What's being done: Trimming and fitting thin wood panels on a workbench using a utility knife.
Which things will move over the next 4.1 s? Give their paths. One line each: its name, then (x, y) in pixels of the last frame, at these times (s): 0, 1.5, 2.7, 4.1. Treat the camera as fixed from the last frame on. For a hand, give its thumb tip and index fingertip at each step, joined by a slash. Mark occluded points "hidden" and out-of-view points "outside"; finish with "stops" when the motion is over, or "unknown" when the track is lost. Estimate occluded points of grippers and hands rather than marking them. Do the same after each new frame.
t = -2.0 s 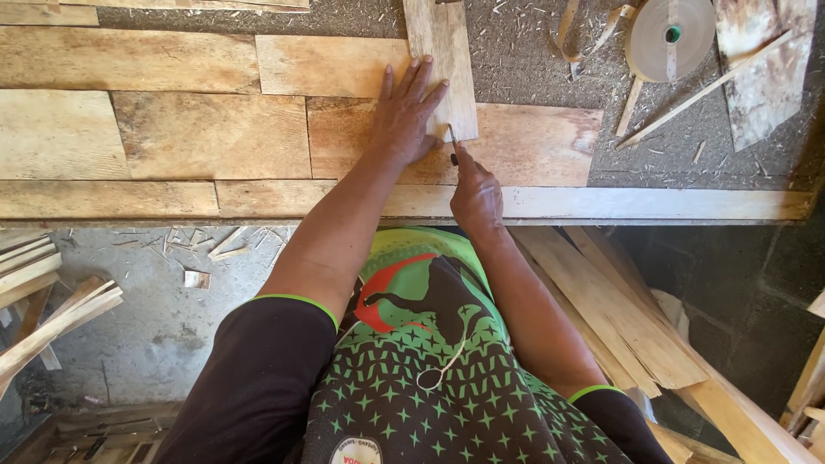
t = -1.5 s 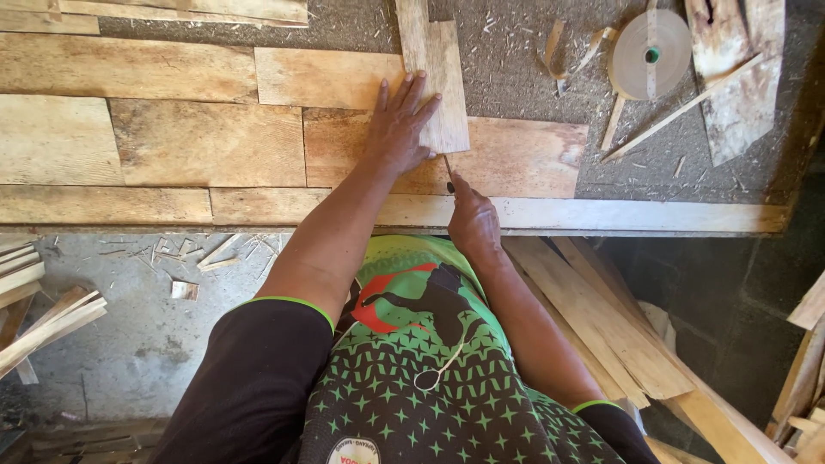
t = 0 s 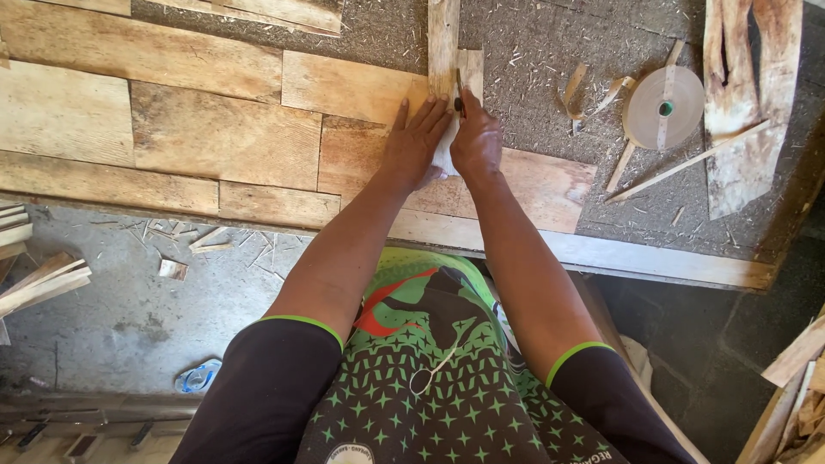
red utility knife: (460, 99) (484, 126) (543, 174) (544, 173)
long dark-streaked wood strip: (442, 54) (440, 47) (441, 52) (477, 95)
short pale wood offcut: (470, 85) (467, 116) (620, 178) (620, 178)
left hand: (438, 174)/(449, 109) (438, 178)/(446, 112) (451, 164)/(421, 145) (400, 181)/(398, 177)
right hand: (465, 123)/(468, 93) (457, 145)/(493, 124) (529, 178)/(548, 175) (467, 126)/(470, 141)

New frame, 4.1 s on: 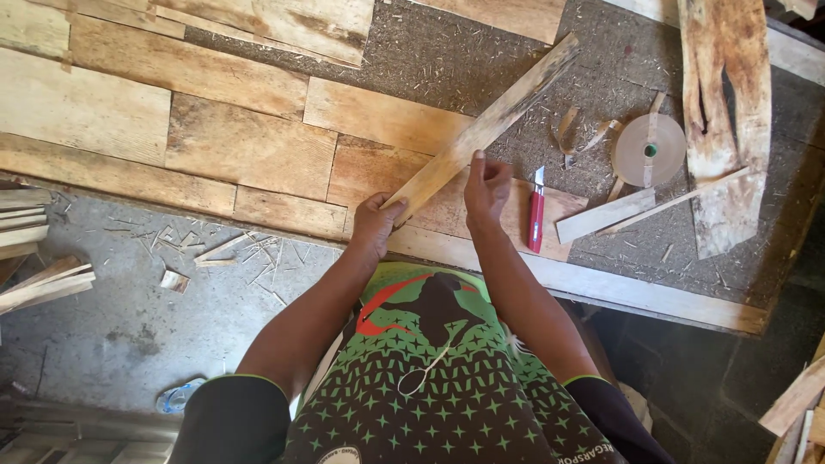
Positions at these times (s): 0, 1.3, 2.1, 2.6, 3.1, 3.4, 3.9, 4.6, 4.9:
long dark-streaked wood strip: (482, 130) (486, 125) (472, 135) (464, 125) (428, 85) (349, 108) (343, 128) (299, 61) (313, 62)
left hand: (406, 203)/(404, 200) (407, 206)/(409, 195) (404, 222)/(411, 202) (382, 224)/(388, 210) (402, 170)/(401, 156) (340, 82)/(340, 89) (329, 100)/(331, 109) (257, 82)/(255, 87) (254, 103)/(238, 69)
right hand: (471, 157)/(473, 172) (444, 127)/(466, 100) (474, 98)/(503, 73) (517, 93)/(555, 75) (449, 139)/(443, 137) (438, 169)/(437, 160) (405, 203)/(423, 156) (401, 106)/(398, 65) (397, 82)/(388, 50)

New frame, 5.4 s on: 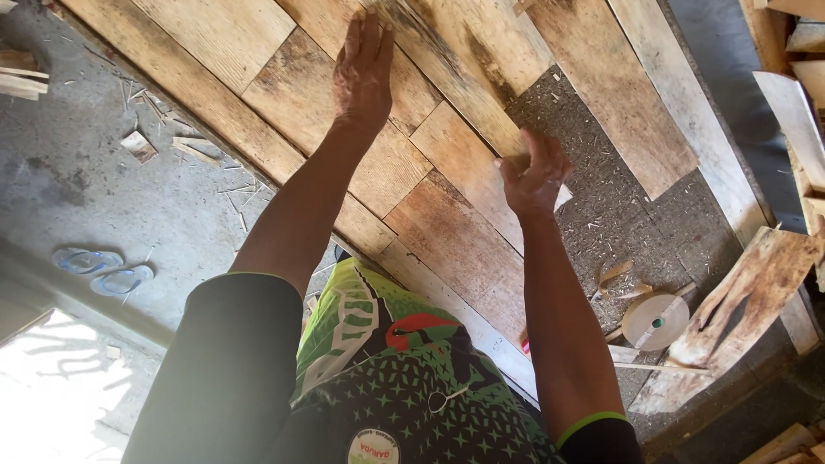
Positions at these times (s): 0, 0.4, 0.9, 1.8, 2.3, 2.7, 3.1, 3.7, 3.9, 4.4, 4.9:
red utility knife: (525, 343) (525, 343) (525, 343) (525, 343) (525, 343) (525, 343) (525, 343) (558, 316) (568, 313) (464, 92) outside
long dark-streaked wood strip: (458, 88) (462, 83) (461, 88) (457, 91) (463, 92) (462, 95) (466, 97) (468, 91) (465, 91) (444, 78) (438, 70)
left hand: (374, 56)/(388, 22) (372, 57)/(388, 19) (401, 61)/(384, 16) (433, 73)/(385, 13) (445, 95)/(390, 15) (442, 96)/(388, 14) (446, 93)/(391, 10) (447, 88)/(393, 4) (446, 86)/(388, 2) (439, 93)/(378, 11) (442, 86)/(375, 9)
right hand: (501, 160)/(520, 132) (492, 157)/(520, 129) (490, 161)/(514, 135) (493, 160)/(516, 132) (489, 158)/(513, 133) (516, 158)/(547, 138) (572, 290)/(599, 287) (542, 315)/(561, 318) (555, 311)/(569, 311) (484, 120)/(482, 101) (458, 36)/(464, 30)

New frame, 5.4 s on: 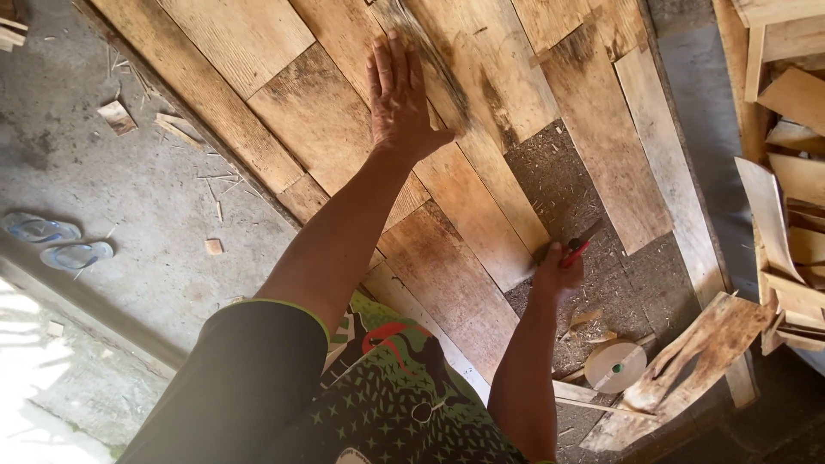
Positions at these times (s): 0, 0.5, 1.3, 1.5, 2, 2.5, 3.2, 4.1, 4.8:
red utility knife: (576, 247) (569, 236) (566, 230) (567, 230) (567, 229) (567, 225) (571, 227) (404, 11) (403, 7)
long dark-streaked wood strip: (468, 126) (464, 128) (463, 124) (466, 122) (464, 123) (465, 119) (466, 119) (440, 119) (434, 110)
left hand: (457, 130)/(405, 40) (456, 133)/(405, 41) (455, 131)/(405, 37) (452, 113)/(409, 36) (439, 103)/(395, 21) (439, 102)/(397, 21) (454, 112)/(405, 25) (444, 94)/(405, 32) (447, 94)/(408, 31)
right hand: (557, 245)/(561, 245) (548, 233)/(550, 235) (543, 231)/(546, 233) (543, 230)/(546, 234) (543, 229)/(544, 231) (542, 225)/(546, 226) (545, 225)/(549, 226) (432, 40)/(417, 8) (429, 45)/(416, 4)

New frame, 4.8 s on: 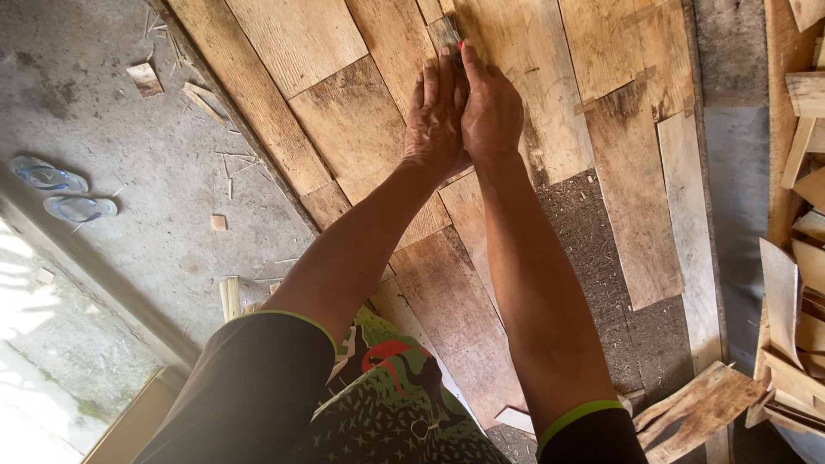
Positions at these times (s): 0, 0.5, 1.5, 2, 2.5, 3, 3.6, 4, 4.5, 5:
red utility knife: (460, 49) (465, 58) (481, 97) (484, 106) (486, 116) (488, 124) (491, 136) (495, 147) (501, 164) (508, 179)
long dark-streaked wood strip: (472, 144) (473, 147) (483, 135) (484, 134) (484, 137) (483, 137) (486, 136) stops
left hand: (487, 131)/(458, 64) (491, 142)/(456, 65) (489, 141)/(454, 56) (491, 143)/(449, 53) (492, 142)/(449, 50) (491, 142)/(468, 50) (489, 136)/(466, 48) (489, 138)/(468, 46) stops
right hand: (478, 81)/(471, 39) (484, 86)/(474, 50) (485, 127)/(488, 85) (493, 135)/(491, 100) (501, 138)/(492, 112) (500, 147)/(488, 122) (507, 159)/(498, 135) (508, 175)/(503, 142) (512, 191)/(510, 161) (519, 211)/(518, 175)

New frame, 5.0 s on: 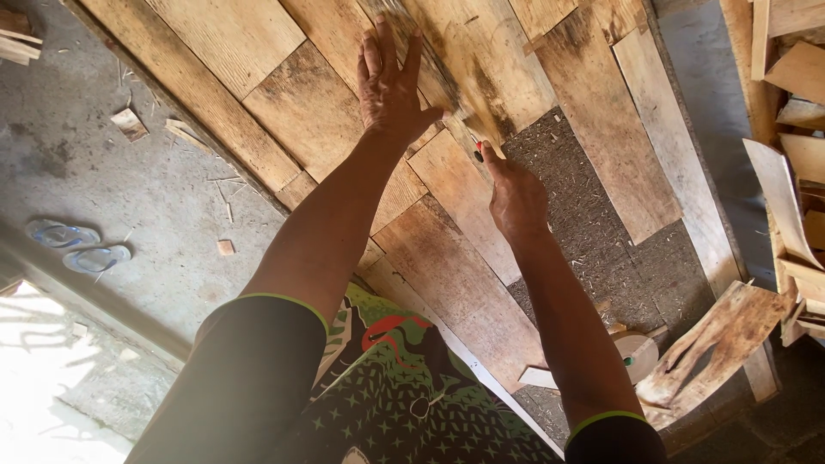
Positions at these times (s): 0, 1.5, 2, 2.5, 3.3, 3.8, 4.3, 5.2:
red utility knife: (480, 150) (502, 178) (565, 244) (529, 230) (506, 165) (512, 158) (468, 152) (463, 148)
left hand: (448, 112)/(413, 24) (443, 111)/(411, 23) (440, 107)/(412, 19) (445, 109)/(422, 18) (435, 107)/(419, 34) (459, 140)/(474, 134) (459, 139)/(471, 129) (453, 130)/(467, 121)
right hand: (497, 180)/(488, 143) (526, 209)/(507, 176) (582, 258)/(570, 242) (501, 251)/(504, 228) (469, 163)/(492, 156) (475, 163)/(498, 151) (447, 170)/(479, 155) (437, 170)/(470, 149)

